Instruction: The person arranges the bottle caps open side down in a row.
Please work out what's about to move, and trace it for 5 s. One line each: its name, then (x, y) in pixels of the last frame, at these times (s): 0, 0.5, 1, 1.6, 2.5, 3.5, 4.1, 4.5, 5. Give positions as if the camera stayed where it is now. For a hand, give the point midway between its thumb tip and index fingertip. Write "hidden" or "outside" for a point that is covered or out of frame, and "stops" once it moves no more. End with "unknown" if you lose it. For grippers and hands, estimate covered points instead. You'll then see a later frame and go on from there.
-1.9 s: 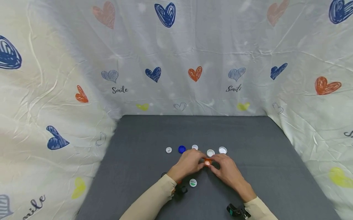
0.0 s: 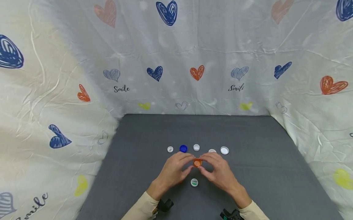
orange bottle cap: (197, 163) (196, 163) (197, 163) (200, 165) (211, 180) (208, 185) stops
left hand: (193, 164) (193, 164) (194, 164) (196, 165) (208, 181) (202, 176) (176, 152) (167, 147) (166, 146)
right hand: (197, 164) (197, 164) (198, 165) (201, 166) (211, 182) (210, 180) (195, 157) (184, 149) (176, 146)

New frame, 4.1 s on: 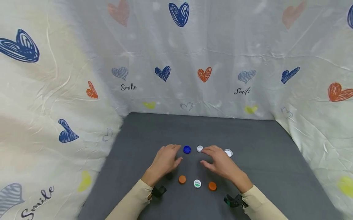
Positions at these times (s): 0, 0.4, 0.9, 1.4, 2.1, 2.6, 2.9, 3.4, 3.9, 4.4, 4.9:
small white bottle cap with gray print: (174, 149) (174, 149) (174, 149) (174, 149) (174, 149) (174, 149) (174, 148) (176, 147) (180, 151) (181, 154) (182, 153)
left hand: (181, 153) (172, 147) (171, 146) (171, 147) (170, 150) (171, 151) (172, 148) (173, 148) (176, 152) stops
right hand: (200, 158) (189, 150) (181, 147) (178, 148) (175, 150) (174, 151) (174, 149) (176, 148) (179, 152) (180, 156) (182, 155)

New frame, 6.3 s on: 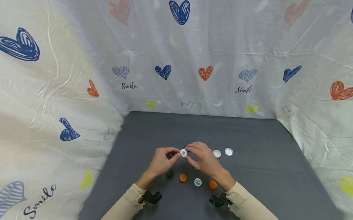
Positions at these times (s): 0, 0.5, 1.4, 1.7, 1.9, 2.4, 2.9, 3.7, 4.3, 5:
small white bottle cap with gray print: (184, 153) (184, 151) (172, 154) (169, 157) (168, 159) (168, 162) stops
left hand: (180, 154) (180, 153) (169, 154) (166, 158) (165, 161) (164, 163) (165, 157) (178, 146) (182, 150) (183, 150)
right hand: (184, 154) (184, 154) (172, 155) (169, 158) (169, 161) (168, 163) (172, 158) (188, 146) (191, 150) (189, 150)

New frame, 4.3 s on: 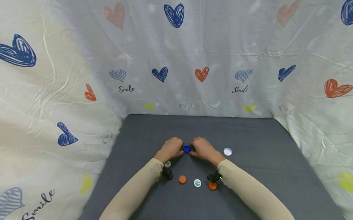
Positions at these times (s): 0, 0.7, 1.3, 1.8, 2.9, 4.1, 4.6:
blue bottle cap: (186, 149) (186, 149) (186, 148) (187, 147) (188, 157) stops
left hand: (181, 151) (181, 151) (182, 150) (184, 148) (185, 159) stops
right hand: (189, 151) (188, 151) (187, 149) (188, 148) (189, 160) stops

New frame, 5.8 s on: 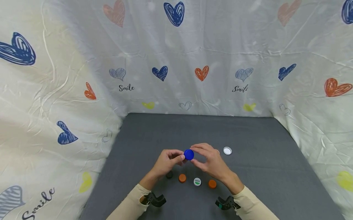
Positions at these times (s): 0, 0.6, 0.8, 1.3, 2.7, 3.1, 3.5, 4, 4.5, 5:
blue bottle cap: (189, 155) (188, 154) (185, 153) (180, 157) (181, 163) stops
left hand: (184, 157) (185, 155) (182, 155) (178, 158) (174, 159) (181, 147) (190, 143) (194, 147) (195, 148) (198, 148)
right hand: (189, 156) (189, 155) (185, 155) (180, 159) (185, 159) (197, 147) (204, 145) (203, 146) (202, 149) (201, 149)

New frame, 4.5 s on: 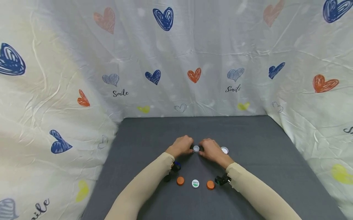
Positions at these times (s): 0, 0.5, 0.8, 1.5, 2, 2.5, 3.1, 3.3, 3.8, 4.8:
plain white bottle cap: (196, 149) (196, 149) (196, 148) (195, 149) (194, 149) (193, 152) (190, 157) stops
left hand: (192, 150) (194, 149) (194, 149) (194, 150) (192, 150) (191, 154) (189, 159) stops
right hand: (198, 150) (197, 150) (197, 150) (196, 150) (194, 151) (193, 154) (191, 159) stops

